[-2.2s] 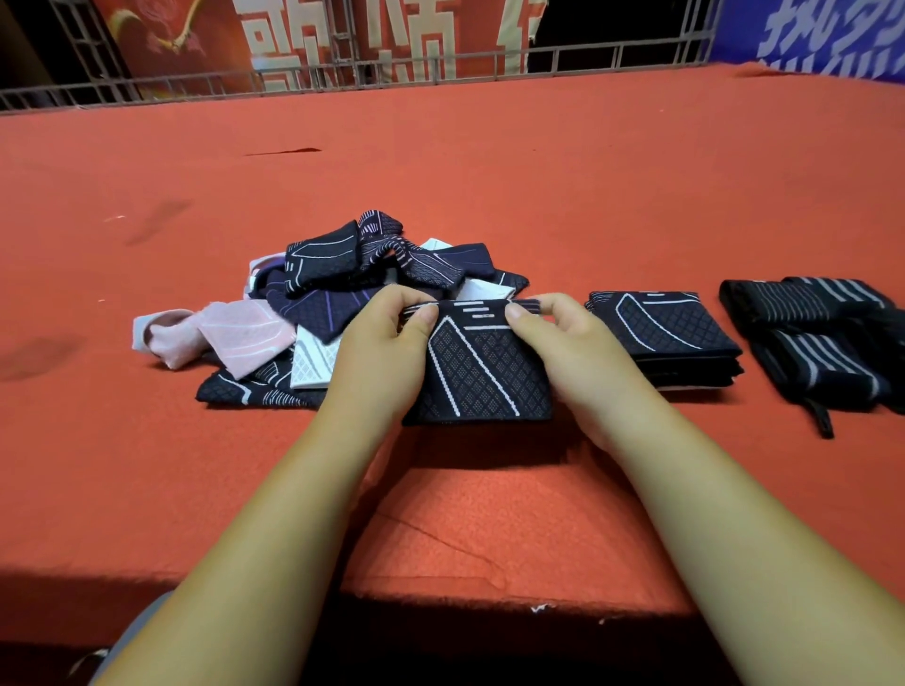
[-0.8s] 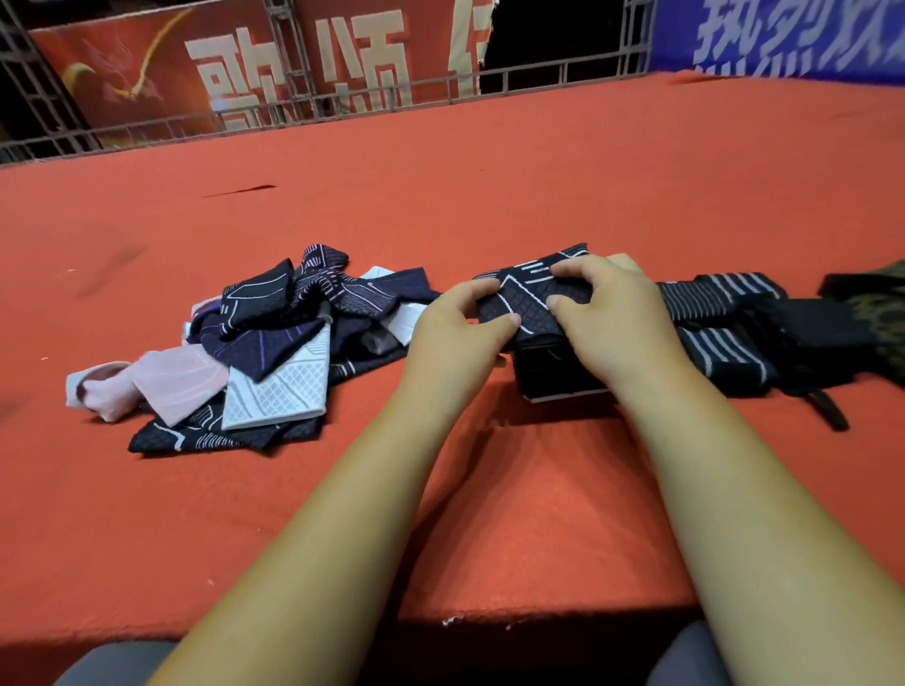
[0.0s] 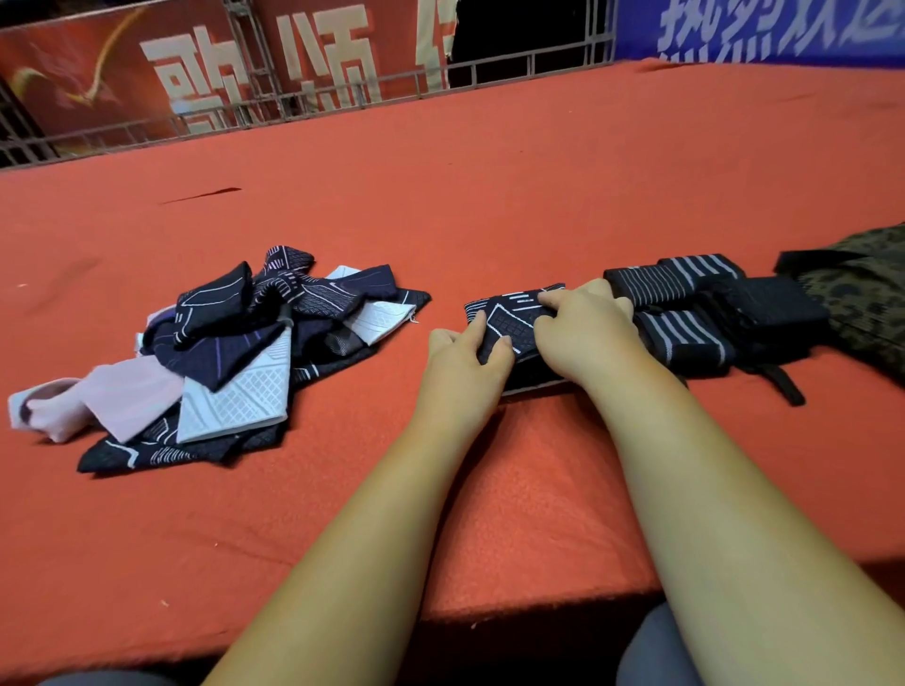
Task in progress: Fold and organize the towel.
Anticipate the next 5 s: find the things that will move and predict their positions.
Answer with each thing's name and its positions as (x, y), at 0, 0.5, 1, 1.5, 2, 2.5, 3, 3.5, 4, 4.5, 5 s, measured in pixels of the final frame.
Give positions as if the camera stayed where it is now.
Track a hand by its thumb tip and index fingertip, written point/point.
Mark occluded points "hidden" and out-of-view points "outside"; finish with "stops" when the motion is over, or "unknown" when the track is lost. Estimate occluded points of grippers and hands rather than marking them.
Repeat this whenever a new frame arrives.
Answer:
black cloth with white lines: (518, 324) (496, 321) (528, 317) stops
black cloth with pink lines: (307, 293) (307, 293) (307, 293) (310, 288) (344, 315) (375, 384) (356, 386) (344, 379) (358, 390) (360, 371) (374, 332)
left hand: (504, 337)/(480, 307) (472, 316)/(465, 304) (281, 347)/(307, 335) (285, 327)/(300, 312) (292, 292)/(306, 269) (336, 372)/(326, 315) (308, 358)/(304, 320) (300, 351)/(295, 331) (308, 335)/(316, 361) (343, 369)/(349, 366) (345, 332)/(341, 319)
right hand: (550, 315)/(538, 290) (508, 285)/(513, 275) (368, 319)/(358, 327) (391, 331)/(374, 337) (346, 305)/(364, 296) (376, 339)/(361, 300) (350, 344)/(344, 307) (357, 338)/(344, 325) (364, 315)/(371, 333) (367, 357)/(384, 326) (390, 325)/(416, 272)

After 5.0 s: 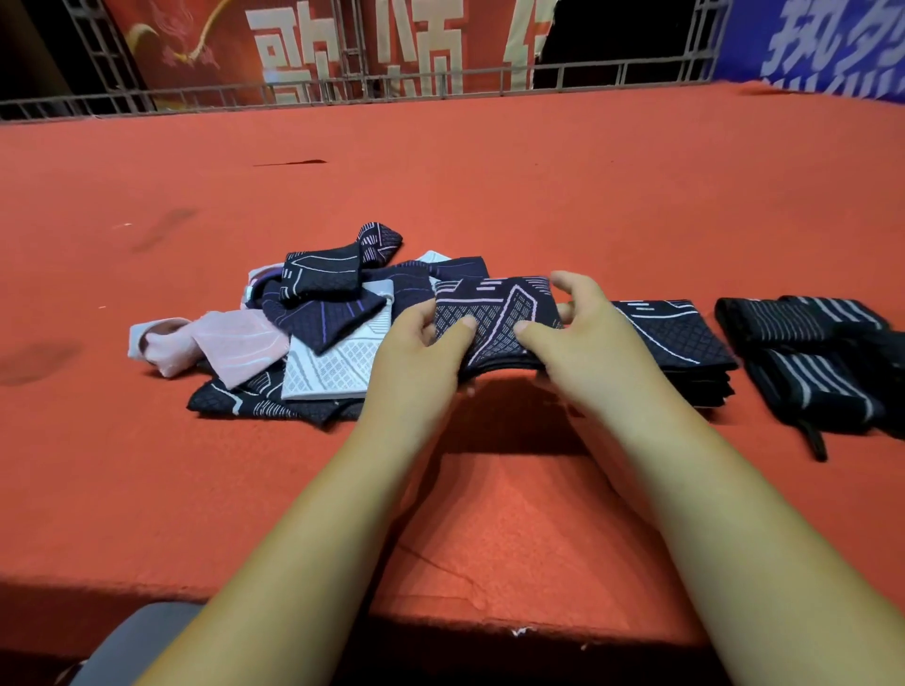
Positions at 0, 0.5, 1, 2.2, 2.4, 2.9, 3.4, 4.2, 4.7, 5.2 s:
black cloth with pink lines: (495, 324) (636, 302) (640, 327) (649, 328) stops
navy cloth with purple lines: (321, 317) (321, 317) (321, 317) (321, 317) (309, 301) (439, 330) (464, 325) (465, 346) (433, 341) (466, 339)
left hand: (472, 320)/(464, 306) (604, 360)/(594, 310) (623, 410)/(599, 335) (374, 352)/(353, 323) (360, 339)/(346, 313) (420, 324)/(423, 268) (446, 379)/(451, 339) (420, 356)/(434, 334) (405, 323)/(406, 315) (444, 352)/(437, 337)
right hand: (519, 320)/(547, 270) (694, 299)/(671, 257) (700, 336)/(680, 303) (477, 359)/(457, 360) (481, 357)/(461, 359) (452, 350)/(464, 315) (514, 302)/(511, 307) (507, 309)/(512, 304) (477, 348)/(473, 340) (523, 310)/(518, 311)

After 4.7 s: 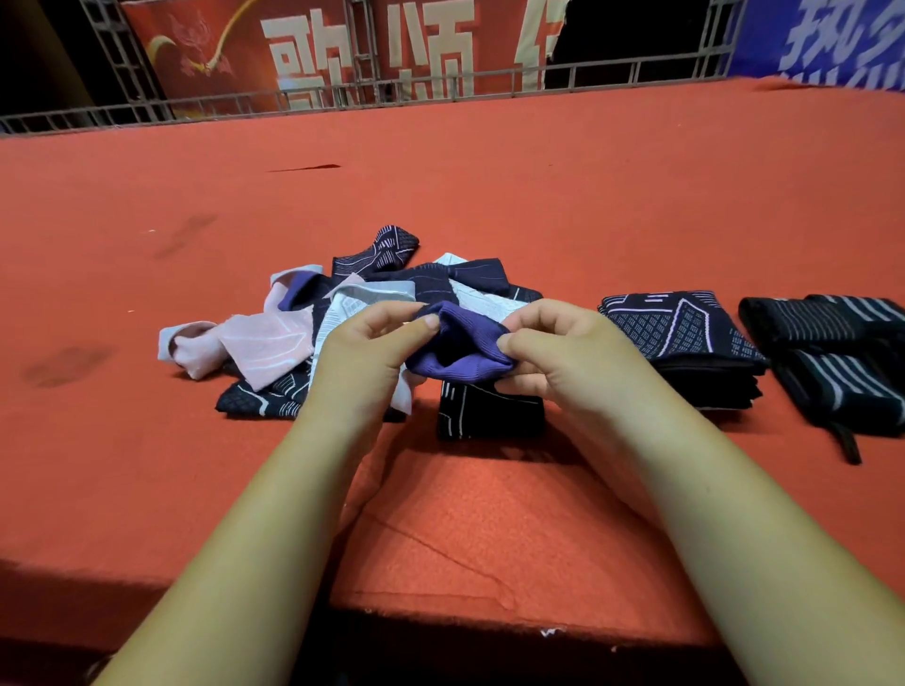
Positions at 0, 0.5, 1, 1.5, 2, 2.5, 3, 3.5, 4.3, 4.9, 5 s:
navy cloth with purple lines: (462, 344) (497, 340) (479, 345) (495, 349) (497, 349) (499, 362) (475, 325) (498, 333) (473, 354) stops
left hand: (430, 325)/(430, 318) (471, 354)/(464, 339) (416, 319)/(433, 305) (458, 331)/(452, 333) (433, 362)/(475, 341) (463, 349)/(450, 363) (423, 295)/(427, 303) (452, 309)/(448, 299) (451, 341)/(447, 304) (444, 325)/(441, 314) (444, 322)/(432, 324)
right hand: (503, 349)/(499, 342) (548, 312)/(544, 313) (530, 340)/(526, 322) (559, 341)/(534, 321) (559, 339)/(526, 317) (559, 321)/(536, 336) (495, 326)/(490, 301) (547, 275)/(520, 305) (499, 339)/(494, 301) (511, 328)/(505, 315) (506, 330)/(511, 326)

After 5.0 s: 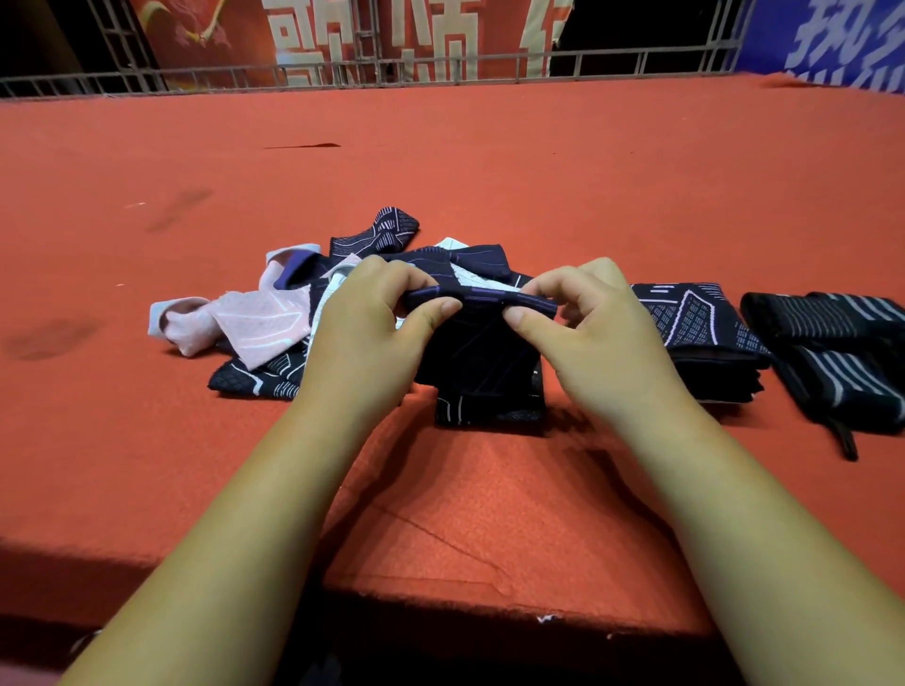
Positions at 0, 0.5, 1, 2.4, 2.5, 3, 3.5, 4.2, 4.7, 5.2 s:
navy cloth with purple lines: (479, 337) (494, 356) (516, 319) (696, 315) (686, 315) stops
black cloth with white lines: (489, 410) (489, 410) (489, 410) (489, 410) (489, 410) (508, 381) (482, 376) (470, 404) (473, 394) (481, 378)
left hand: (447, 303)/(435, 305) (448, 275)/(464, 324) (490, 330)/(448, 275) (643, 314)/(626, 295) (610, 319)/(605, 302) (504, 435)/(491, 372) (451, 341)/(463, 338) (452, 380)/(456, 359) (437, 356)/(444, 345) (446, 333)/(420, 340)
right hand: (510, 313)/(516, 309) (499, 311)/(516, 301) (558, 316)/(558, 245) (728, 293)/(715, 269) (697, 281)/(687, 264) (551, 355)/(522, 340) (521, 366)/(504, 350) (523, 396)/(490, 400) (494, 346)/(507, 308) (512, 321)/(533, 328)

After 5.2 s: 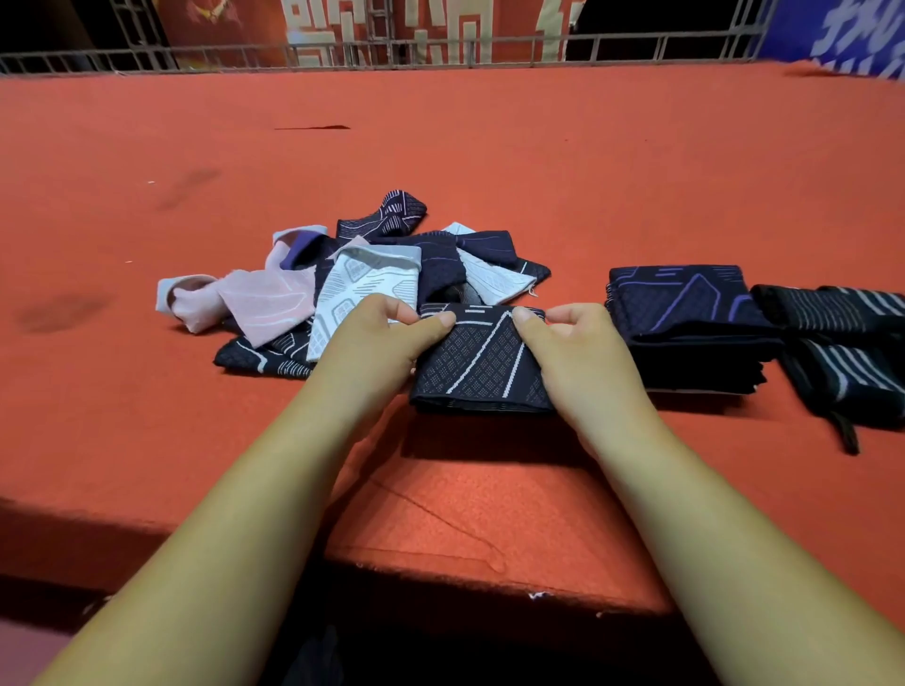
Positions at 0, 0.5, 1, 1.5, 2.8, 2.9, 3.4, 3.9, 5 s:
black cloth with white lines: (481, 359) (481, 360) (485, 356) (500, 298) (703, 286) (696, 290) stops
light gray patterned cloth: (362, 289) (362, 289) (362, 289) (362, 289) (362, 289) (362, 289) (367, 299) (438, 303) (498, 413)
left hand: (449, 315)/(423, 321) (439, 313)/(455, 327) (444, 294)/(439, 318) (455, 296)/(450, 254) (650, 302)/(633, 267) (633, 299)/(613, 274) (412, 371)/(405, 353) (470, 346)/(482, 347) (431, 330)/(471, 322)
right hand: (515, 305)/(536, 314) (518, 307)/(530, 334) (551, 286)/(541, 327) (531, 301)/(547, 263) (715, 277)/(715, 250) (701, 254)/(701, 233) (520, 313)/(503, 312) (490, 318)/(468, 343) (512, 358)/(491, 360)

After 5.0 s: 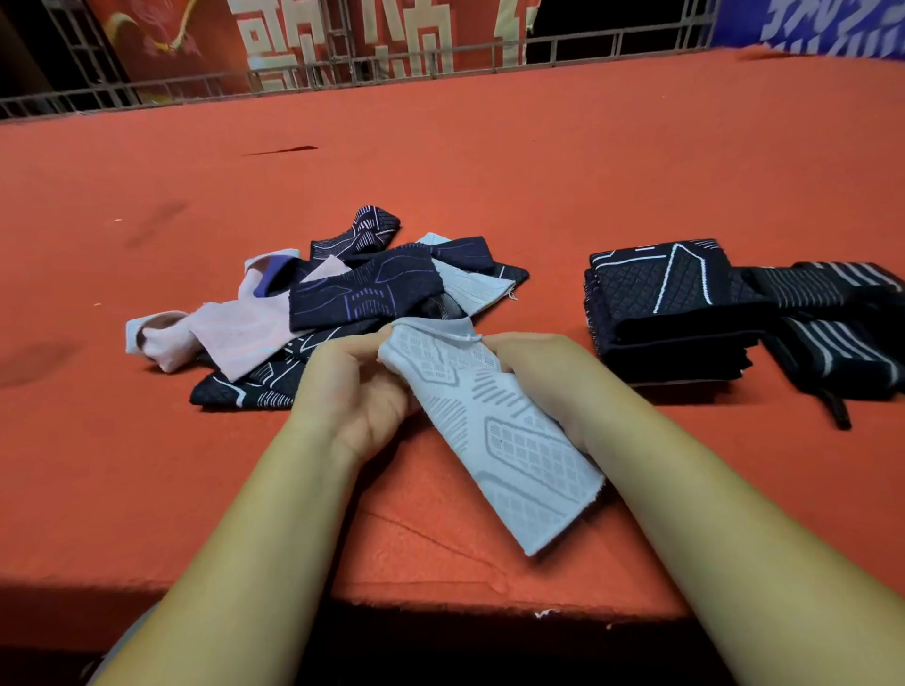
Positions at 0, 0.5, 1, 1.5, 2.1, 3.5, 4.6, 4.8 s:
light gray patterned cloth: (488, 424) (504, 425) (500, 420) (514, 437) (551, 461) (486, 392) (476, 365) (478, 360)
left hand: (412, 346)/(451, 334) (428, 315)/(436, 312) (394, 295)/(438, 318) (411, 309)/(444, 319) (469, 355)/(482, 359) (486, 354)/(461, 294) (444, 321)/(445, 306) (439, 315)/(438, 309)
right hand: (497, 367)/(477, 371) (489, 338)/(486, 357) (494, 338)/(489, 346) (493, 344)/(482, 359) (467, 366)/(491, 381) (533, 309)/(506, 292) (502, 318)/(495, 308) (499, 314)/(498, 306)

